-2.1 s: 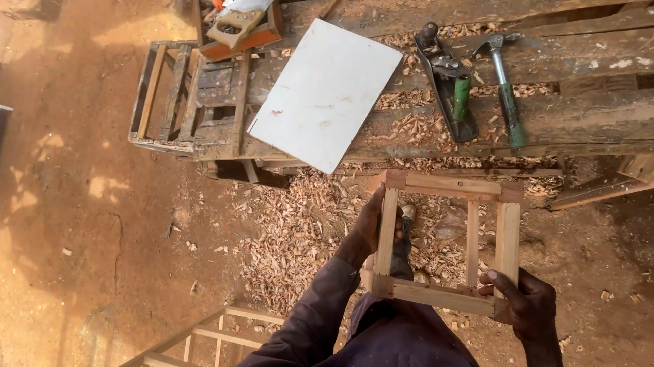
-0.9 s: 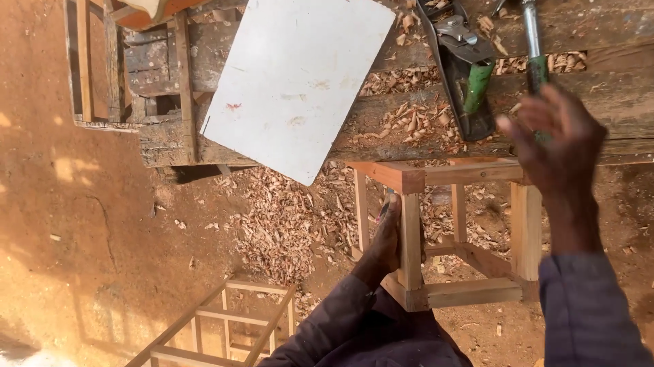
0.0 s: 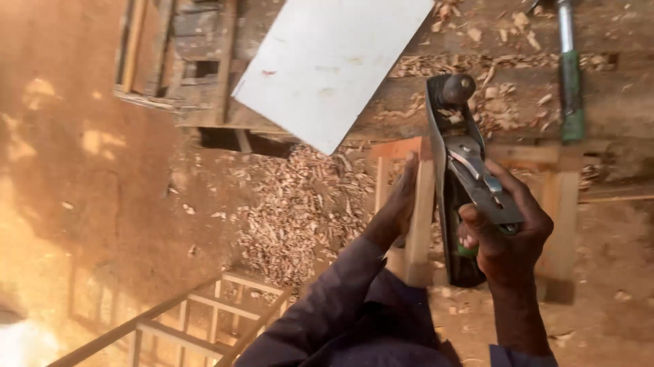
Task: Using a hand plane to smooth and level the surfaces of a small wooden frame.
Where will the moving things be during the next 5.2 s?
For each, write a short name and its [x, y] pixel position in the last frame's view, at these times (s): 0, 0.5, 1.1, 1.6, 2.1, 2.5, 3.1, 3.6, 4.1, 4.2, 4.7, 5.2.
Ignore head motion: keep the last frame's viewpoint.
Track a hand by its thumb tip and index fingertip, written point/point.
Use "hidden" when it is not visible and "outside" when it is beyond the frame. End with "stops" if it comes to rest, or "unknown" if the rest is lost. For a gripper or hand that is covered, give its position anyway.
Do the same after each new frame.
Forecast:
small wooden frame: [475, 216] [488, 208] [477, 197] [475, 210] [478, 200] [475, 195] [477, 192] [481, 197] [485, 193] [480, 200] [483, 198] [472, 200]
hand plane with green handle: [468, 181] [455, 227] [451, 255] [445, 189] [449, 188] [452, 280] [451, 202] [449, 177] [463, 305] [448, 281] [447, 263] [448, 192]
left hand: [416, 174]/[424, 149] [428, 147]/[443, 164] [416, 140]/[446, 169] [429, 151]/[445, 166] [436, 154]/[435, 165] [424, 144]/[443, 162] [435, 155]/[442, 158] [420, 147]/[442, 171] [415, 124]/[440, 154] [415, 128]/[437, 146] [414, 136]/[436, 153] [403, 135]/[431, 145]
right hand: [465, 198]/[484, 160] [456, 247]/[473, 223] [454, 291]/[475, 260] [445, 201]/[454, 174] [452, 206]/[466, 180] [461, 319]/[476, 295] [461, 228]/[476, 205] [454, 195]/[470, 172] [467, 348]/[487, 307] [463, 306]/[475, 281] [456, 302]/[472, 266] [449, 205]/[462, 179]

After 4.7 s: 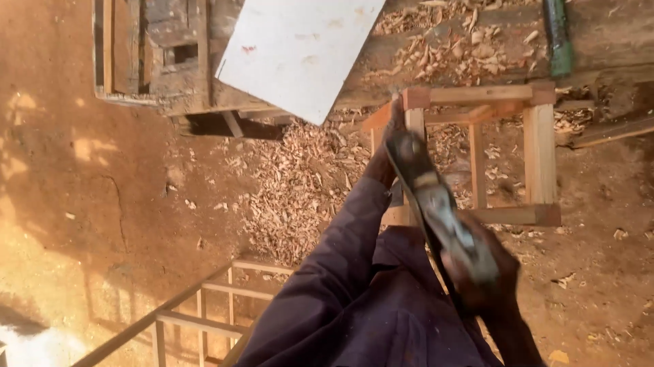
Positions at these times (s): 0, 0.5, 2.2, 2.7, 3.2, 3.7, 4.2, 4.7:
small wooden frame: [472, 155] [463, 159] [515, 223] [411, 201] [394, 172] [411, 159] [409, 164] [423, 149]
hand plane with green handle: [439, 219] [434, 148] hidden hidden [568, 293] [582, 261] [506, 176] [507, 263]
left hand: [399, 99]/[424, 115] [389, 100]/[418, 108] [520, 229]/[512, 212] [460, 186]/[452, 181] [442, 175]/[446, 178] [460, 113]/[437, 105] [433, 95]/[436, 95] [458, 106]/[423, 99]
right hand: [449, 253]/[463, 217] [435, 159]/[446, 131] unknown

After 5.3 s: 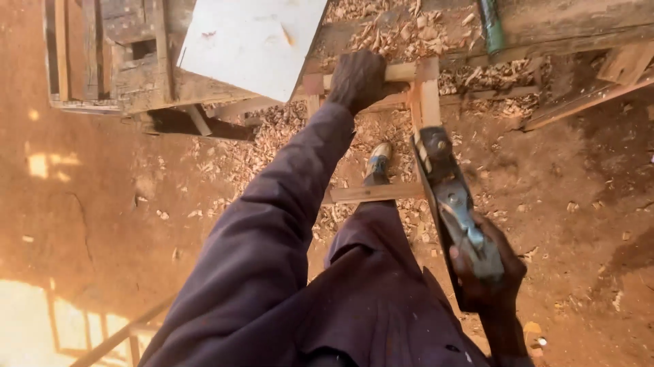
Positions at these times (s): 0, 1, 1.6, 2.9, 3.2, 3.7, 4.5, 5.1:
small wooden frame: [376, 133] [378, 141] [383, 146] [376, 145] [371, 137] [372, 139] [367, 134] [373, 136]
hand plane with green handle: [456, 214] [442, 142] [455, 228] [463, 216] [459, 240] [442, 126] [458, 254] [451, 184]
left hand: [398, 94]/[376, 84] [381, 76]/[374, 91] [381, 81]/[370, 91] [371, 86]/[364, 94] [378, 92]/[366, 92] [380, 92]/[369, 94] [380, 95]/[362, 90] [394, 100]/[362, 96]
right hand: [458, 256]/[475, 227] [447, 158]/[459, 134] [454, 252]/[470, 220] [466, 239]/[477, 207] [459, 283]/[478, 245] [445, 151]/[460, 122] [458, 295]/[478, 256] [455, 226]/[473, 189]

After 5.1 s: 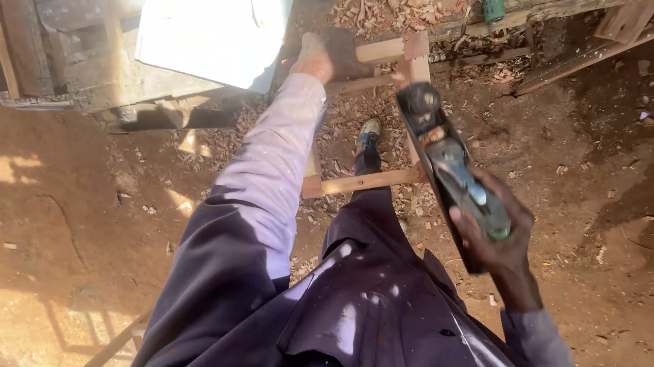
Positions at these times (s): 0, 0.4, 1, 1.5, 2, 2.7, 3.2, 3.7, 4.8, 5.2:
hand plane with green handle: [452, 171] [436, 97] [444, 141] [458, 201] [454, 212] [452, 207] [443, 104] [436, 49] [454, 164] [447, 141]
left hand: [383, 73]/[348, 70] [383, 71]/[345, 68] [365, 71]/[345, 75] [355, 66]/[342, 73] [347, 65]/[338, 72] [340, 68]/[338, 76] [352, 68]/[343, 73] [353, 70]/[346, 64] [350, 69]/[348, 65] [354, 68]/[355, 58]
right hand: [457, 217]/[475, 175] [440, 125]/[453, 93] [454, 181]/[462, 145] [462, 233]/[474, 193] [465, 253]/[480, 214] [464, 246]/[479, 212] [447, 130]/[463, 93] [438, 76]/[451, 42] [466, 200]/[480, 160] [454, 171]/[467, 137]

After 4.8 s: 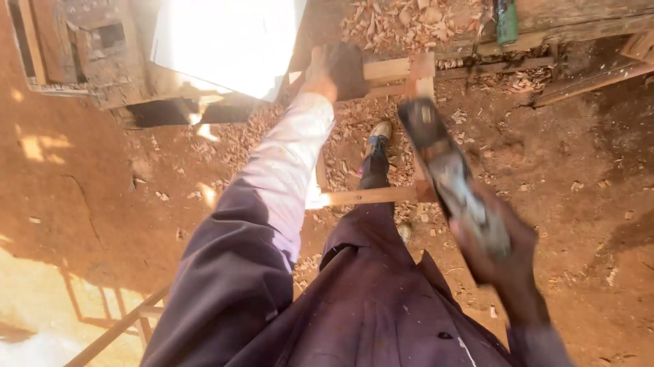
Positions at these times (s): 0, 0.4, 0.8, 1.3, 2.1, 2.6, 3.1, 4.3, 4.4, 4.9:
small wooden frame: [370, 131] [372, 135] [376, 126] [375, 128] [370, 134] [375, 130] [376, 133] [384, 136] [388, 133] [379, 135]
hand plane with green handle: [453, 189] [448, 165] [453, 195] [450, 215] [451, 266] [444, 172] [451, 104] [466, 221] [461, 123] [468, 259]
right hand: [461, 226]/[479, 188] [452, 196]/[469, 163] [454, 236]/[473, 202] [452, 258]/[470, 218] [455, 306]/[476, 267] [456, 203]/[457, 182] [452, 123]/[463, 99] [473, 249]/[477, 226] [466, 147]/[470, 129] [477, 288]/[493, 260]

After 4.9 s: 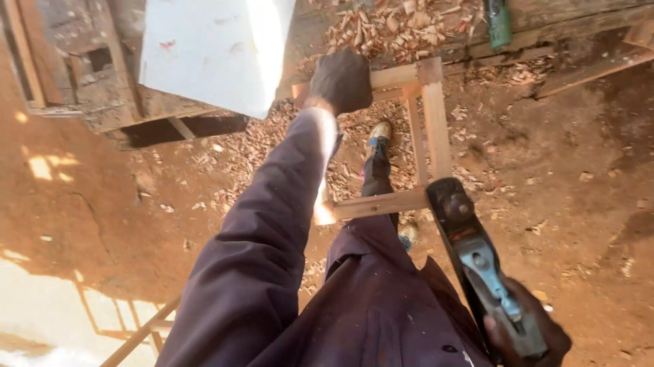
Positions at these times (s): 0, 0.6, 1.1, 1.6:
small wooden frame: [378, 141] [377, 143] [382, 149] [373, 159]
hand plane with green handle: [478, 267] [469, 243] [473, 25] outside
left hand: [352, 83]/[358, 90] [353, 84]/[357, 90] [363, 89]/[362, 91] [367, 103]/[364, 106]
right hand: [490, 297]/[505, 267] [483, 277]/[498, 243] [479, 44]/[486, 12] outside

